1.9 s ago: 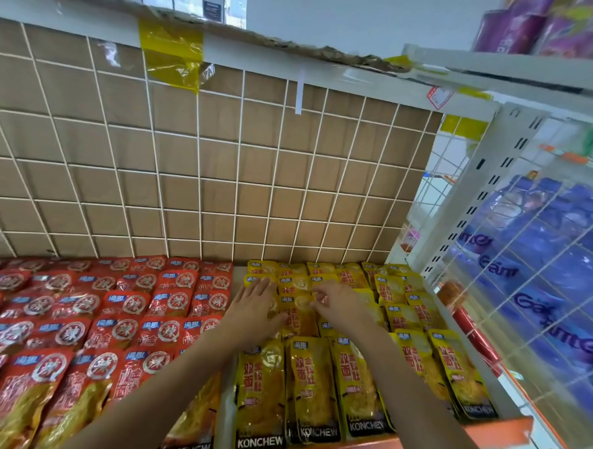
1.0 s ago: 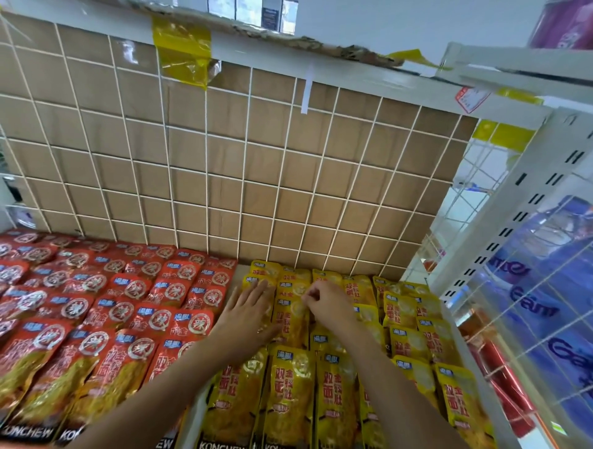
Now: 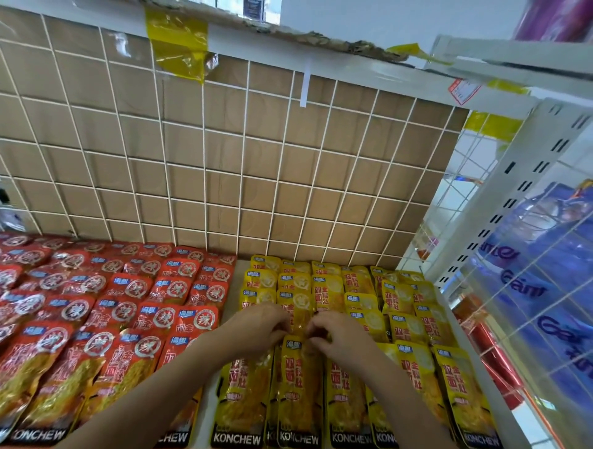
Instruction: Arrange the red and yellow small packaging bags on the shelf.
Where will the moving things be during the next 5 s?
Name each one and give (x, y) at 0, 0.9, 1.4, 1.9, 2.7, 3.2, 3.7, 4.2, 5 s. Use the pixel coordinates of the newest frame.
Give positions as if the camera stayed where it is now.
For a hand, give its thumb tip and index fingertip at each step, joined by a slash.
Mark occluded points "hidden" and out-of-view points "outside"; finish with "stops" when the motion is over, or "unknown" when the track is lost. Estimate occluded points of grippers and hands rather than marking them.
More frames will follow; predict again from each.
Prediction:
yellow KONCHEW snack packet: (347, 398) (347, 398) (347, 398) (347, 398) (347, 398) (347, 398) (347, 398) (347, 398) (341, 380)
yellow KONCHEW snack packet: hidden hidden hidden hidden hidden hidden hidden (334, 331) (334, 314)
left hand: (290, 325)/(290, 325) (288, 304)/(291, 303) (288, 303)/(294, 302) (294, 360)/(290, 300) (299, 398)/(275, 341) (299, 400)/(276, 336) (300, 397)/(274, 339) (313, 329)/(323, 304) (332, 306)/(333, 301)
right hand: (305, 332)/(301, 326) (296, 335)/(296, 329) (296, 334)/(295, 329) (296, 332)/(296, 329) (291, 332)/(296, 306) (288, 336)/(294, 310) (299, 327)/(301, 305) (346, 328)/(340, 320) (345, 331)/(340, 328)

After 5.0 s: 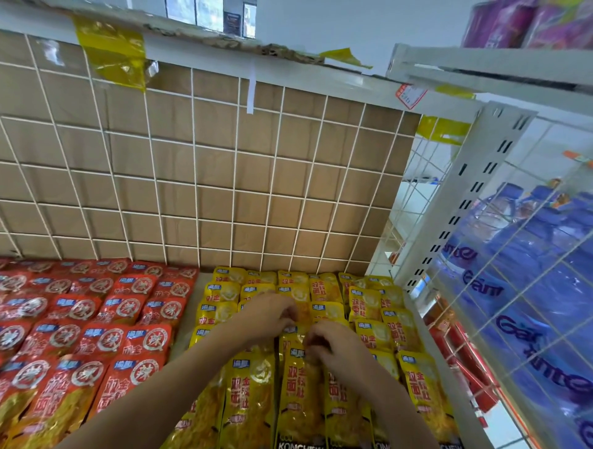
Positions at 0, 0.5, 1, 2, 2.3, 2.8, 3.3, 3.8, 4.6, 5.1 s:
yellow KONCHEW snack packet: (301, 395) (300, 381) (298, 368) (301, 412) (302, 408) stops
yellow KONCHEW snack packet: (298, 324) (293, 319) (290, 308) (291, 340) stops
left hand: (295, 316)/(297, 311) (289, 298)/(292, 294) (287, 296)/(291, 291) (295, 330)/(303, 317) (294, 328)/(302, 313) (271, 372)/(275, 316) (267, 375)/(258, 347) (297, 410)/(294, 323) (276, 344)/(271, 291) (278, 336)/(275, 286)
right hand: (307, 342)/(302, 339) (302, 327)/(300, 327) (294, 317)/(291, 317) (293, 354)/(287, 347) (303, 350)/(290, 346) (291, 354)/(289, 341) (287, 367)/(294, 319) (296, 356)/(294, 317) (297, 327)/(298, 297) (282, 328)/(284, 295)

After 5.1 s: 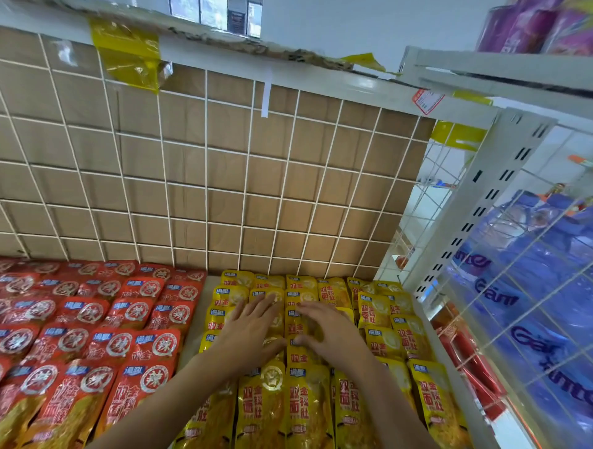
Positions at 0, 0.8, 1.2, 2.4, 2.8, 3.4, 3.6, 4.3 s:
left hand: (291, 344)/(284, 291) (285, 301)/(302, 299) (287, 301)/(304, 298) (282, 290)/(291, 275) (287, 291)/(295, 280) (290, 290)/(297, 279) (305, 292)/(308, 277) (318, 312)/(322, 288)
right hand: (291, 334)/(293, 301) (308, 335)/(314, 327) (306, 329)/(313, 325) (311, 309)/(314, 298) (305, 304)/(306, 301) (304, 304)/(307, 303) (312, 299)/(312, 296) (344, 313)/(339, 297)

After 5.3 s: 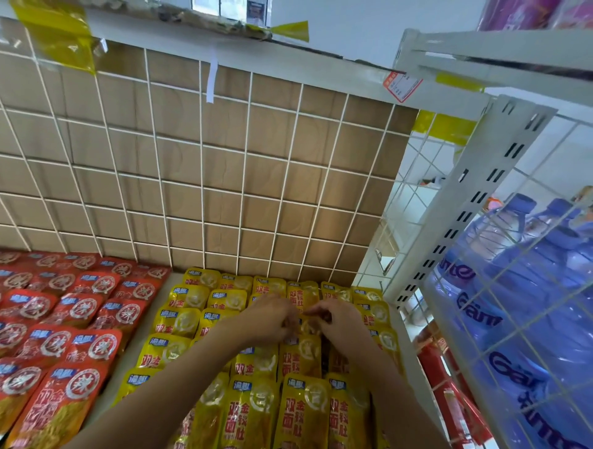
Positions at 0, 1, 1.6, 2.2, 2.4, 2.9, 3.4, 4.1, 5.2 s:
yellow KONCHEW snack packet: (305, 326) (303, 339) stops
left hand: (297, 327)/(296, 325) (295, 302)/(299, 292) (294, 395)/(304, 375) (304, 388)/(312, 367) (303, 367)/(306, 363) (302, 369)/(309, 357) (303, 370)/(307, 364) (309, 371)/(306, 374) (299, 448)/(311, 371)
right hand: (310, 314)/(303, 306) (315, 294)/(310, 289) (302, 318)/(307, 315) (308, 300)/(307, 287) (309, 299)/(304, 292) (312, 295)/(304, 293) (312, 297)/(304, 293) (310, 298)/(304, 295) (309, 397)/(324, 372)

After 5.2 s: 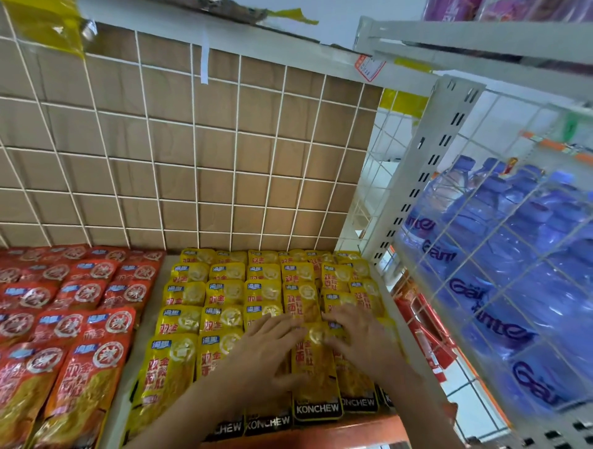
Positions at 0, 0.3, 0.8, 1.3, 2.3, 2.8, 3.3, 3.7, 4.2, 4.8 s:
yellow KONCHEW snack packet: (314, 372) (312, 372) (333, 350) (338, 354) (329, 363) (308, 370) (309, 372) stops
yellow KONCHEW snack packet: hidden hidden (306, 380) (307, 375) (300, 340) (305, 312) stops
left hand: (318, 366)/(314, 315) (319, 384)/(311, 309) (311, 345)/(313, 310) (317, 361)/(321, 313) (309, 294)/(313, 292) (298, 285)/(304, 281) (283, 302)/(295, 283) (290, 305)/(302, 283) (281, 305)/(297, 278) (277, 304)/(300, 277)
right hand: (316, 334)/(323, 320) (313, 336)/(315, 318) (349, 308)/(344, 307) (355, 311)/(354, 314) (342, 315)/(344, 320) (316, 315)/(314, 315) (311, 317)/(313, 314) (309, 324)/(316, 319) (316, 324)/(319, 315) (335, 321)/(339, 310)

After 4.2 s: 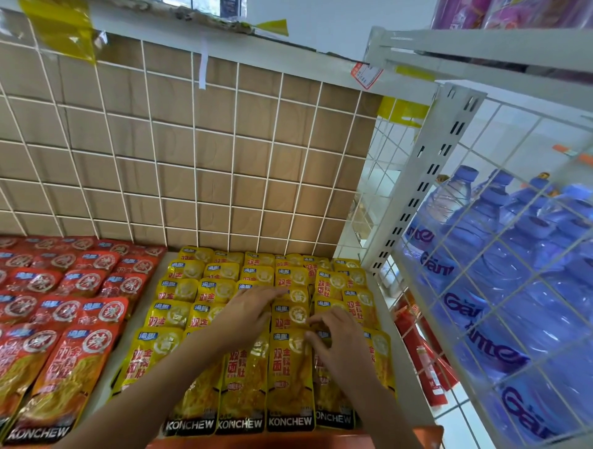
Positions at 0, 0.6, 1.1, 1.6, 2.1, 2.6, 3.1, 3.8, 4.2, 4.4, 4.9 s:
left hand: (270, 307)/(288, 282) (266, 306)/(291, 281) (285, 312)/(299, 289) (311, 319)/(321, 303) (328, 339)/(334, 312) (326, 357)/(327, 318) (331, 360)/(327, 321) (323, 347)/(301, 313) (318, 337)/(296, 325) (321, 343)/(306, 328) (324, 348)/(314, 343)
right hand: (302, 329)/(306, 320) (322, 327)/(328, 317) (321, 329)/(328, 325) (336, 326)/(333, 331) (331, 320)/(330, 319) (335, 305)/(337, 309) (337, 299)/(339, 305) (330, 306)/(336, 309) (330, 303)/(336, 307) (330, 302)/(338, 308) (331, 302)/(342, 308)

